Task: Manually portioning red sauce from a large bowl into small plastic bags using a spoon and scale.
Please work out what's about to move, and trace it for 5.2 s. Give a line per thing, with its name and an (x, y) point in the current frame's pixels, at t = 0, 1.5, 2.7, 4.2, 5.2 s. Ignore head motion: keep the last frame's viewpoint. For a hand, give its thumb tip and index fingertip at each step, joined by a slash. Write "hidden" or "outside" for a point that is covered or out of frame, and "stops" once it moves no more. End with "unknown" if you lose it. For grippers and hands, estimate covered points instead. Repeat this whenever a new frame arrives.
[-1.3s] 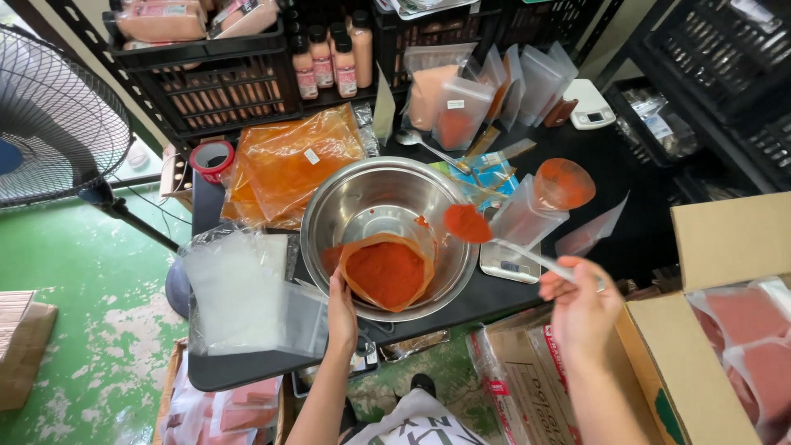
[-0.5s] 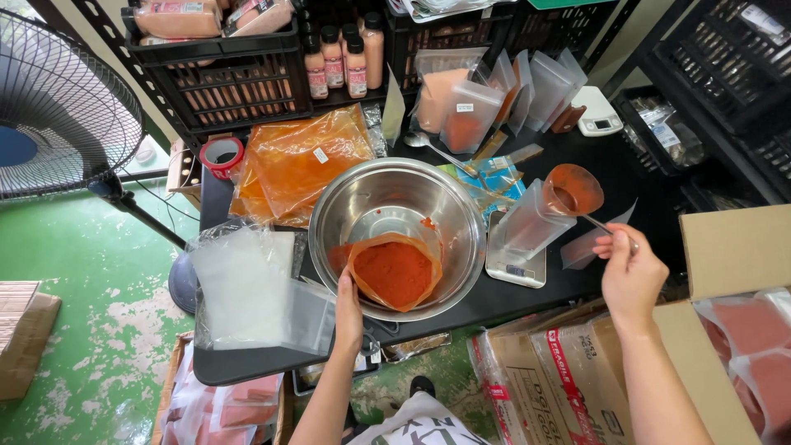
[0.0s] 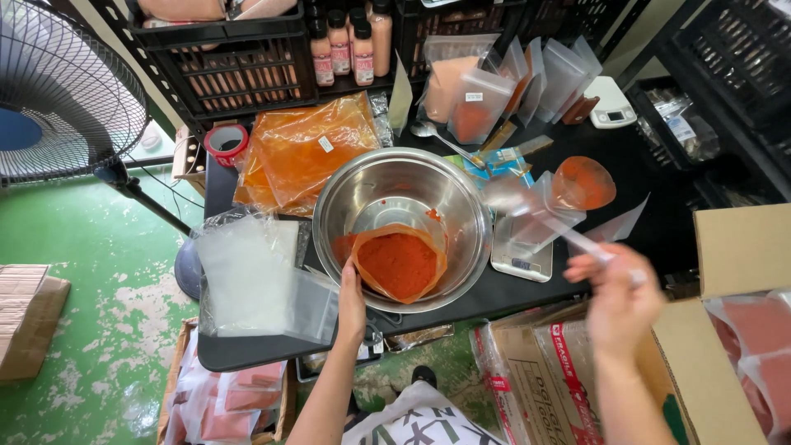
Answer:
long metal spoon: (556, 226) (542, 244) (577, 227) (673, 250) (475, 273)
powder-stained plastic funnel: (582, 184) (582, 184) (582, 184) (592, 170) (441, 143)
left hand: (348, 265)/(357, 246) (348, 265)/(354, 249) (347, 269)/(357, 251) (577, 191)/(567, 189) (434, 178)/(424, 174)
right hand: (617, 255)/(602, 248) (607, 276)/(592, 265) (628, 260)/(611, 248) (722, 317)/(707, 300) (534, 302)/(515, 292)

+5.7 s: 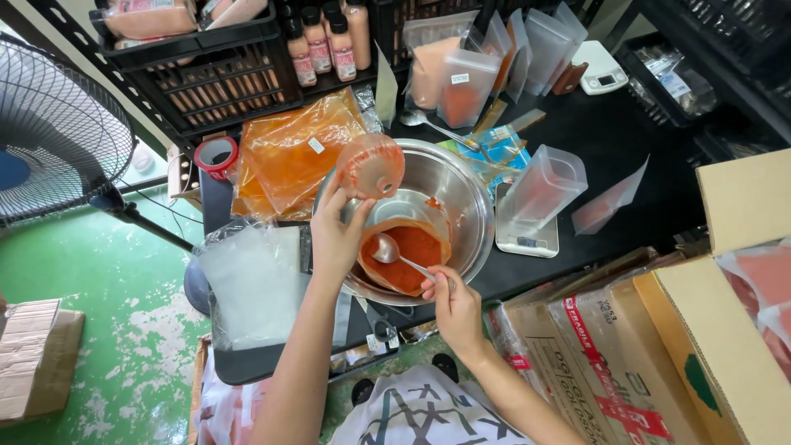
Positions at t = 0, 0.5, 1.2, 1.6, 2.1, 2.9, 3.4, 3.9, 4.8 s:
long metal spoon: (412, 263) (471, 268) (683, 177) (630, 162) (647, 159) (426, 255) (418, 257) (451, 268) (559, 241)
powder-stained plastic funnel: (371, 167) (426, 151) (591, 141) (590, 144) (597, 142) (372, 150) (363, 161) (355, 170) (352, 192)
left hand: (375, 197)/(367, 194) (419, 188)/(413, 190) (570, 165)/(563, 160) (568, 167)/(561, 165) (575, 167)/(568, 164) (367, 177)/(361, 172) (362, 185)/(355, 180) (354, 193)/(349, 189) (349, 216)/(350, 219)
right hand: (440, 275)/(428, 272) (521, 284)/(503, 279) (754, 208)/(727, 200) (633, 185)/(623, 180) (686, 193)/(666, 186) (453, 265)/(441, 263) (444, 263)/(431, 263) (499, 276)/(479, 273) (627, 258)/(606, 250)

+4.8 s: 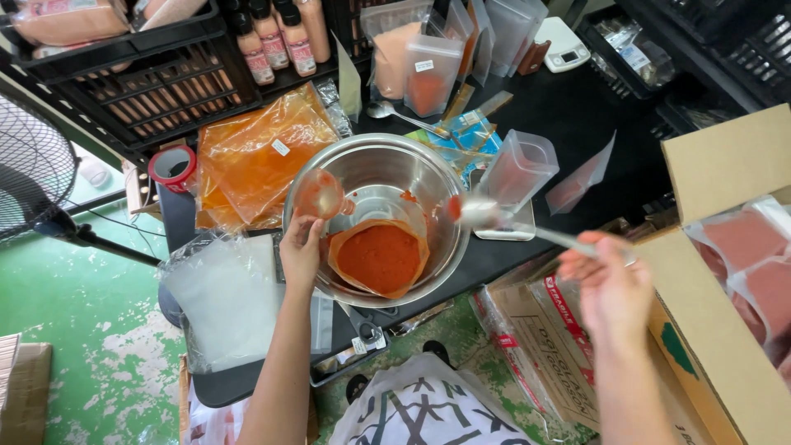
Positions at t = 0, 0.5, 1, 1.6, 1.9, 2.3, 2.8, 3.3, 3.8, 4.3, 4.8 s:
long metal spoon: (534, 231) (571, 165) (461, 248) (409, 274) stops
powder-stained plastic funnel: (319, 197) (323, 207) (332, 208) (339, 222) stops
frosted zip pouch: (515, 174) (515, 174) (515, 174) (515, 174) (511, 184) (515, 181) (530, 168) (525, 169) (552, 159) (584, 156) (574, 165)
left hand: (319, 221)/(321, 224) (323, 227)/(322, 226) (337, 228)/(330, 225) (333, 236)/(325, 215) (326, 206)/(310, 177) (470, 150)/(472, 136) (532, 138)/(533, 131) (506, 129)/(504, 124) (513, 134)/(487, 130) (519, 153)/(503, 128) (259, 245)/(258, 245)
right hand: (601, 241)/(581, 235) (596, 179)/(584, 176) (525, 245)/(505, 247) (515, 180)/(532, 153) (513, 153)/(527, 132) (522, 154)/(519, 152) (552, 136)/(554, 144) (558, 162)/(559, 170) (578, 144)/(570, 151) (573, 125)/(585, 132) (303, 299)/(300, 281)

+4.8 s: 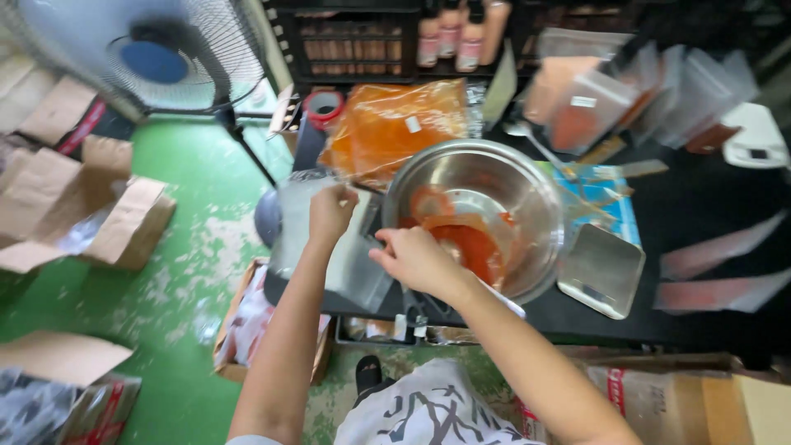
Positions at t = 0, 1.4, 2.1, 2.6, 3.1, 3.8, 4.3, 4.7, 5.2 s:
frosted zip pouch: (358, 267) (352, 272) (352, 243) (351, 244) (353, 254) (341, 254) (352, 256) (361, 262) (362, 266)
left hand: (355, 198)/(353, 198) (370, 303)/(371, 302) (371, 270)/(372, 267) (363, 271)/(369, 271) (359, 269)/(362, 269) (359, 251)/(353, 245) (310, 262)/(307, 247) (315, 274)/(322, 271) (329, 270)/(315, 263)
right hand: (375, 252)/(378, 238) (362, 293)/(360, 303) (371, 265)/(363, 279) (369, 262)/(364, 273) (364, 266)/(366, 270) (366, 269)/(364, 269) (385, 265)/(385, 233) (393, 272)/(389, 236) (394, 275)/(389, 246)

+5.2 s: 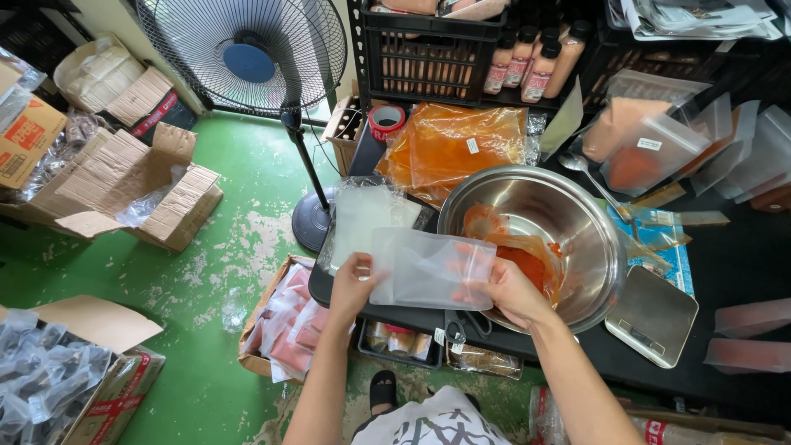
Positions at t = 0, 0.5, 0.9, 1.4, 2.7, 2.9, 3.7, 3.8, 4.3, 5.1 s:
long metal spoon: (530, 305) (530, 305) (530, 305) (530, 305) (523, 305) (517, 296) (509, 297) (511, 294) (548, 279) (547, 280)
powder-stained plastic funnel: (484, 222) (484, 222) (484, 222) (483, 227) (436, 255) (438, 260) (430, 272) stops
frosted zip pouch: (431, 269) (430, 266) (422, 281) (389, 277) (426, 285) (427, 290) (418, 304) stops
left hand: (387, 271)/(372, 262) (365, 257)/(372, 268) (425, 309)/(390, 250) (404, 290)/(375, 250) (451, 298)/(404, 245) (451, 304)/(407, 252) (443, 315)/(400, 263) (443, 314)/(400, 263) (448, 317)/(405, 264) (446, 310)/(402, 260)
right hand: (460, 283)/(456, 254) (463, 282)/(463, 254) (433, 293)/(439, 273) (441, 255)/(452, 246) (536, 342)/(545, 317) (535, 311)/(526, 303) (512, 321)/(508, 310) (516, 316)/(512, 308) (563, 267)/(558, 277) (555, 264)/(548, 273)

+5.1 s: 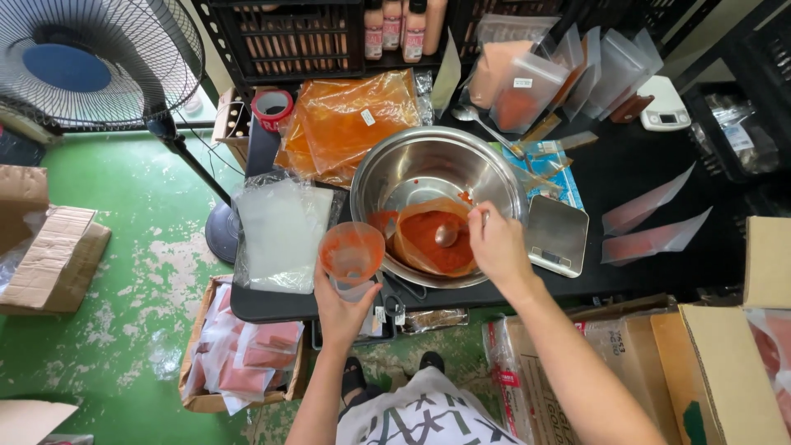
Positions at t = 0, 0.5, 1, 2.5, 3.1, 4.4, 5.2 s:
long metal spoon: (462, 230) (446, 219) (449, 239) (437, 262) (488, 265) hidden (457, 268)
powder-stained plastic funnel: (352, 252) (356, 254) (357, 254) (353, 257) (386, 250) (374, 256) (366, 254)
frosted zip pouch: (352, 288) (356, 290) (358, 288) (358, 295) (370, 287) (363, 289) (358, 287)
left hand: (379, 286)/(321, 249) (383, 288)/(326, 251) (385, 287)/(330, 248) (384, 301)/(329, 259) (395, 298)/(346, 254) (390, 288)/(337, 252) (382, 285)/(330, 250)
right hand: (466, 214)/(462, 223) (461, 203)/(457, 215) (466, 231)/(460, 238) (453, 273)/(444, 274) (531, 283)/(518, 282) (477, 284)/(475, 274) (494, 286)/(481, 286)

